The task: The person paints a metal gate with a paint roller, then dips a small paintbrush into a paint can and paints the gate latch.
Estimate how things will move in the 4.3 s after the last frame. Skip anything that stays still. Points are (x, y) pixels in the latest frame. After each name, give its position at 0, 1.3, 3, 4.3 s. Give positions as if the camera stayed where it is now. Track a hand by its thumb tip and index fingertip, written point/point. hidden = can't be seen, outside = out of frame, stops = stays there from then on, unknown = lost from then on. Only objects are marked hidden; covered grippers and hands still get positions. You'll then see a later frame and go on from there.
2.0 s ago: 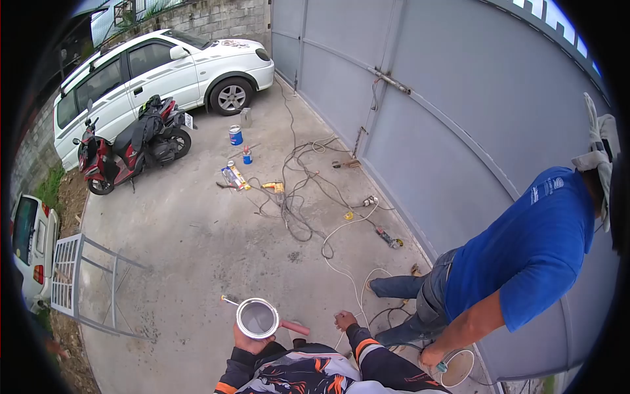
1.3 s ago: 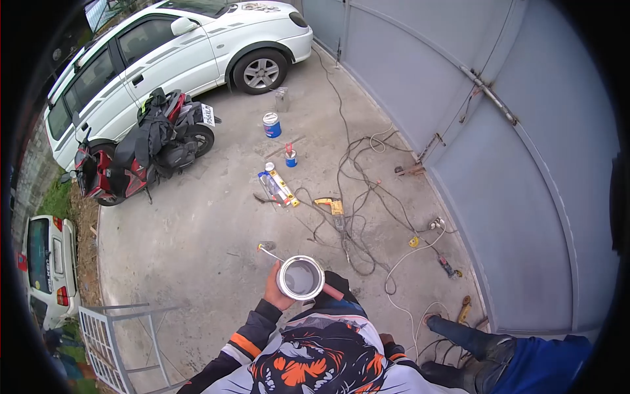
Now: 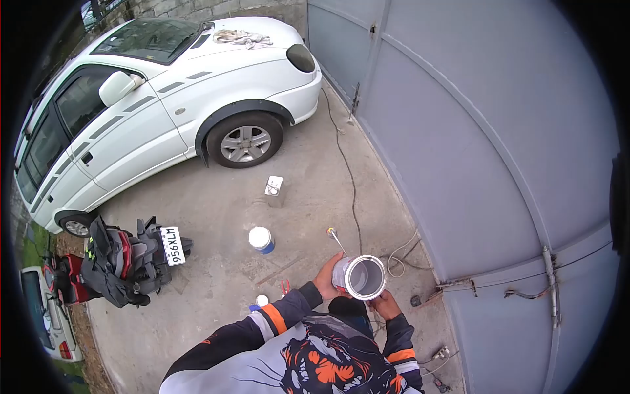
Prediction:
open can of gray paint: (360, 277) (420, 173) hidden hidden
small paint roller with red handle: (340, 244) (404, 198) hidden hidden
left hand: (340, 252)/(357, 261) (425, 168)/(424, 184) unknown
right hand: (370, 292)/(366, 297) (294, 271)/(291, 272) unknown

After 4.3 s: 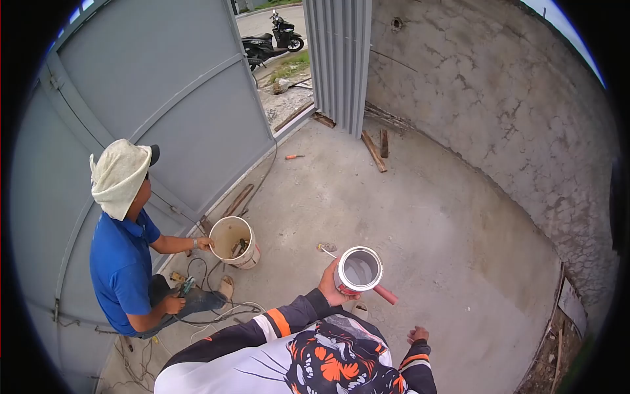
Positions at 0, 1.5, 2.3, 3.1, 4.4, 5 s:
open can of gray paint: (357, 271) (279, 54) (207, 72) (185, 99) (104, 181) (78, 217)
small paint roller with red handle: (384, 293) (291, 50) (212, 68) (188, 95) (105, 176) (80, 209)
left hand: (340, 257)/(360, 262) (274, 54)/(279, 54) (205, 73)/(207, 71) (184, 99)/(184, 99) (102, 183)/(103, 182) (77, 219)/(78, 215)
right hand: (415, 326)/(412, 326) (314, 82)/(313, 85) (277, 79)/(277, 80) (220, 92)/(225, 93) (138, 159)/(140, 159) (113, 193)/(116, 192)

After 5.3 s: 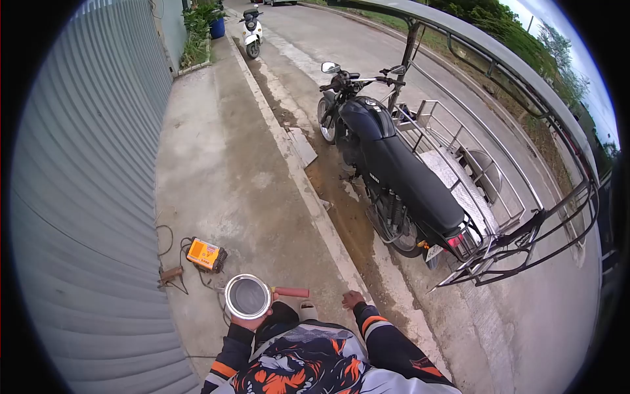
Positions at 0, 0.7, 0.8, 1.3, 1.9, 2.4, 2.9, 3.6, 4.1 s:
open can of gray paint: (248, 297) (235, 95) (243, 83) (256, 49) (284, 36) (323, 42) (360, 46) (392, 56) (402, 59)
small paint roller with red handle: (286, 292) (253, 91) (259, 79) (268, 47) (293, 39) (330, 47) (363, 51) (393, 65) (400, 66)
small red-handled paintbrush: hidden hidden hidden hidden hidden (406, 103) (406, 103) (411, 105) (408, 87)
left hand: (237, 287)/(260, 285) (239, 94)/(239, 92) (249, 82)/(247, 80) (253, 47)/(259, 48) (284, 35)/(289, 37) (324, 40)/(328, 43) (361, 44)/(363, 48) (396, 57)/(397, 62) (405, 60)/(405, 65)
right hand: (341, 298)/(343, 298) (308, 168)/(307, 172) (303, 149)/(302, 153) (294, 74)/(293, 75) (299, 79)/(299, 82) (331, 72)/(331, 74) (350, 79)/(349, 80) (407, 107)/(404, 109) (402, 89)/(402, 90)

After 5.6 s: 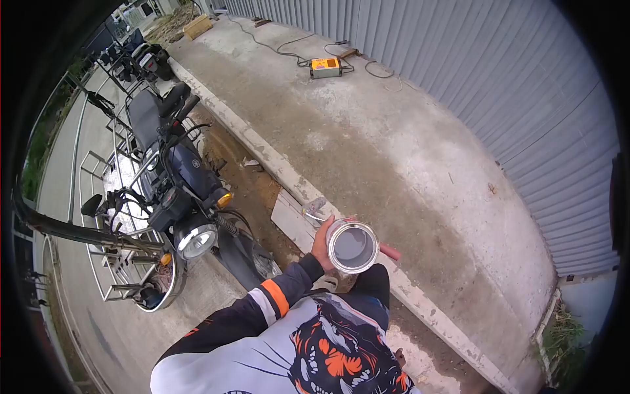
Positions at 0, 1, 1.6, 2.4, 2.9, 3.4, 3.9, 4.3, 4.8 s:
open can of gray paint: (351, 246) (267, 34) (224, 11) (206, 1) outside outside outside outside outside
small paint roller with red handle: (388, 252) (288, 27) (238, 6) outside outside outside outside stops
small red-handled paintbrush: (399, 354) (360, 56) hidden hidden outside outside outside outside hidden
left hand: (332, 217)/(356, 218) (271, 29)/(271, 34) (217, 12)/(224, 9) unknown
right hand: (398, 342)/(390, 347) (364, 59)/(366, 62) (290, 32)/(292, 33) unknown

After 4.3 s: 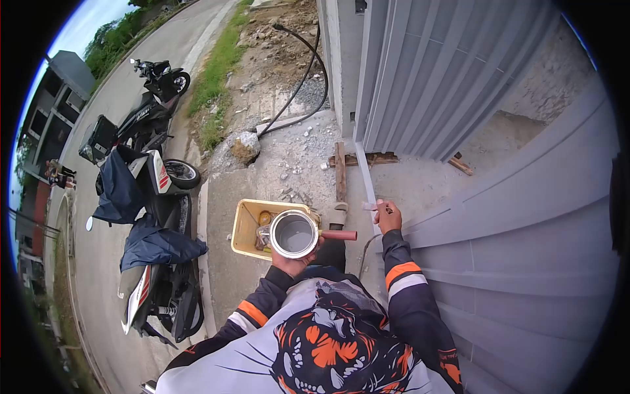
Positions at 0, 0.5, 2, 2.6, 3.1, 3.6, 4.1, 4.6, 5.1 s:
open can of gray paint: (294, 234) (331, 122) (549, 183) (578, 277) (577, 327) hidden hidden hidden hidden
small paint roller with red handle: (335, 234) (369, 132) (546, 205) (572, 290) (570, 339) hidden hidden hidden hidden
small red-handled paintbrush: (377, 207) hidden hidden hidden (534, 359) outside outside hidden hidden
left hand: (280, 227)/(306, 224) (331, 116)/(346, 120) (551, 181)/(550, 193) (581, 275)/(577, 285) (580, 325)/(575, 332) unknown
right hand: (378, 198)/(377, 207) (415, 142)/(414, 150) (483, 261)/(480, 259) (511, 287)/(506, 285) (536, 361)/(533, 361) (521, 367)/(518, 366) outside outside unknown

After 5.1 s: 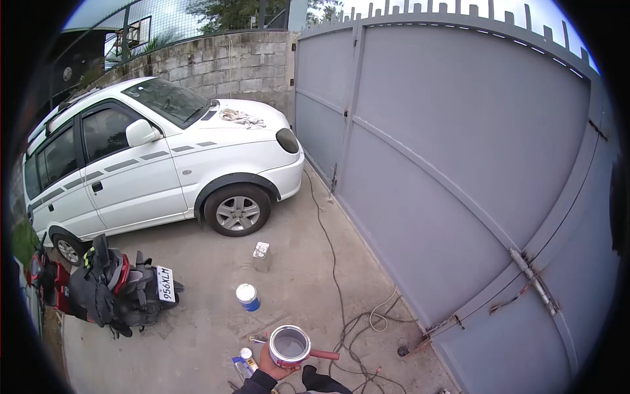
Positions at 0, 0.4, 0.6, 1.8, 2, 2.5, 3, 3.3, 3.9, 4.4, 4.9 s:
open can of gray paint: (290, 355) (308, 251) (311, 216) (329, 135) (328, 135) (327, 156) (327, 174) (327, 170) (327, 169) (324, 170) (324, 175)
small paint roller with red handle: (325, 361) (334, 257) (332, 219) (339, 136) (336, 135) (336, 155) (334, 176) (333, 175) (333, 172) (316, 163) (313, 170)
small red-handled paintbrush: (394, 345) (378, 269) (350, 260) (335, 185) (334, 174) (334, 176) (336, 190) (335, 192) (332, 161) (324, 163) (324, 166)

